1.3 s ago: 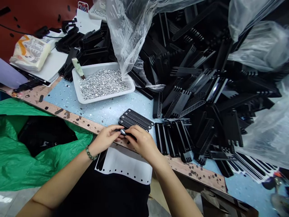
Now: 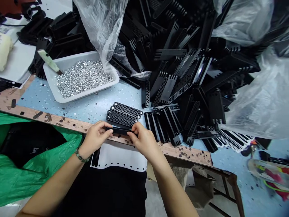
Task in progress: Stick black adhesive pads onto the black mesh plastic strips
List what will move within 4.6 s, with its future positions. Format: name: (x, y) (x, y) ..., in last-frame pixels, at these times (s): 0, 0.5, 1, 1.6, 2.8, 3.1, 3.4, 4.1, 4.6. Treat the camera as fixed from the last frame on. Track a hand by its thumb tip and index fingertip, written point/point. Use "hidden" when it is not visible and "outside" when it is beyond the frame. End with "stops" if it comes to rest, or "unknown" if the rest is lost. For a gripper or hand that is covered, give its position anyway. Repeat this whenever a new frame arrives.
black adhesive pad: hidden hidden (98, 158) (96, 167) (115, 121) (114, 120) (112, 122) (122, 123) (122, 121)
left hand: (113, 130)/(112, 128) (102, 141)/(101, 133) (101, 146)/(101, 148) (100, 141)/(95, 149) (109, 120)/(111, 116) (109, 120)/(113, 115) (110, 118)/(112, 118) (113, 121)/(114, 120) (114, 119)/(114, 120)
right hand: (130, 132)/(132, 132) (135, 150)/(137, 140) (104, 149)/(104, 144) (111, 161)/(106, 162) (113, 119)/(109, 118) (112, 119)/(109, 119) (109, 123)/(111, 120) (131, 124)/(130, 124) (130, 122)/(136, 120)

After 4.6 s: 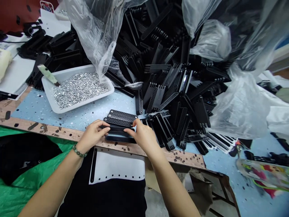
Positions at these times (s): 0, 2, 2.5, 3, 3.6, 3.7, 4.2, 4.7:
full sheet of black adhesive pads: hidden hidden outside outside (110, 175) (109, 175) (113, 173) (112, 171)

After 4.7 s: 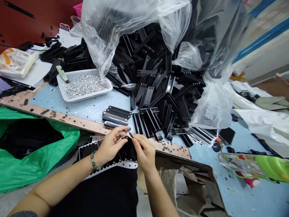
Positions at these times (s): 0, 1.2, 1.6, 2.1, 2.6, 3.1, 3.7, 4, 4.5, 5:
full sheet of black adhesive pads: (108, 157) (110, 154) (110, 154) (110, 154) (110, 154) (110, 154) (110, 154) (110, 154) (117, 160) (108, 152)
black adhesive pad: (129, 140) (111, 115) (111, 114) (113, 114) (114, 115) (114, 115) (120, 116) (118, 115) (115, 117) (115, 117)
black adhesive pad: hidden hidden hidden hidden hidden hidden hidden hidden (148, 152) (122, 132)
left hand: (127, 139)/(129, 128) (104, 114)/(109, 111) (105, 114)/(109, 112) (107, 113)/(108, 114) (108, 113)/(108, 115) (108, 114)/(107, 116) (116, 126)/(119, 116) (116, 125)/(119, 116) (132, 149)/(140, 134) (121, 134)/(121, 139)
right hand: (134, 139)/(128, 135) (110, 115)/(108, 113) (108, 114)/(106, 113) (120, 115)/(119, 115) (120, 115)/(120, 117) (120, 116)/(122, 116) (128, 116)/(128, 115) (139, 127)/(135, 120) (146, 164)/(148, 156) (126, 138)/(122, 129)

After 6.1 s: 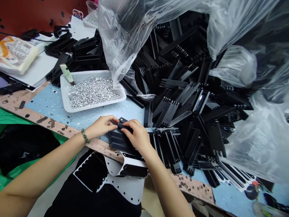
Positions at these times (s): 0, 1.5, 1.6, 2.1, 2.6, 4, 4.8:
black adhesive pad: hidden hidden hidden hidden hidden (154, 149) (127, 120)
left hand: (118, 127)/(120, 123) (122, 131)/(120, 131) (122, 131)/(120, 131) (123, 128)/(120, 128) (124, 183)/(128, 169) (118, 138)/(122, 128) (123, 120)/(127, 119)
right hand: (124, 128)/(122, 125) (137, 132)/(135, 134) (137, 132)/(135, 134) (138, 138)/(138, 130) (138, 175)/(144, 155) (154, 139)/(156, 132) (124, 121)/(124, 119)

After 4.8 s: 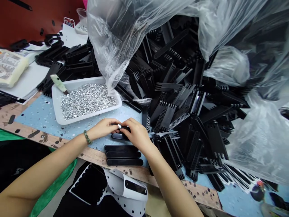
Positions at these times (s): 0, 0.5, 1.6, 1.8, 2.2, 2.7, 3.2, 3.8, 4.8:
bunch of black mesh plastic strips: (123, 146) (123, 146) (123, 146) (123, 146) (126, 148) (127, 148) (126, 146) (126, 146) (123, 136)
black adhesive pad: (121, 148) (121, 148) (121, 148) (121, 148) (126, 149) (127, 147) (127, 146) (126, 145) hidden
black adhesive pad: (121, 137) (121, 137) (121, 137) (121, 137) (128, 141) (128, 140) (128, 140) (127, 140) hidden
black adhesive pad: (124, 128) (126, 130) (126, 131) (123, 130) (126, 133) (129, 134) (129, 135) (129, 135) hidden
left hand: (120, 128)/(124, 126) (120, 128)/(121, 127) (120, 128)/(119, 130) (116, 130)/(116, 126) (127, 170)/(130, 133) (125, 159)/(130, 131) (125, 158)/(130, 131) (125, 158)/(129, 132) (133, 149)/(132, 129)
right hand: (121, 129)/(120, 126) (135, 131)/(135, 131) (135, 130)/(136, 132) (137, 129)/(133, 128) (137, 140)/(134, 131) (142, 148)/(139, 137) (142, 152)/(135, 139) (137, 155)/(134, 142) (119, 160)/(137, 120)

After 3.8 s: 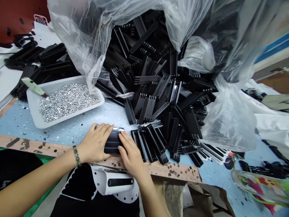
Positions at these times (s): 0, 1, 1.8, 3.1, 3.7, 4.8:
bunch of black mesh plastic strips: (112, 140) (107, 130) (106, 139) (107, 137) stops
black adhesive pad: (120, 182) (120, 182) (120, 182) (96, 150) (94, 152) (97, 152)
left hand: (112, 152)/(114, 127) (114, 141)/(115, 123) (97, 147)/(93, 127) (86, 149)/(92, 142) (88, 152)/(93, 148) (89, 152)/(93, 149)
right hand: (122, 147)/(119, 135) (103, 153)/(116, 114) (118, 149)/(120, 131) (92, 152)/(91, 149) (91, 154)/(90, 151) (106, 154)/(105, 155)

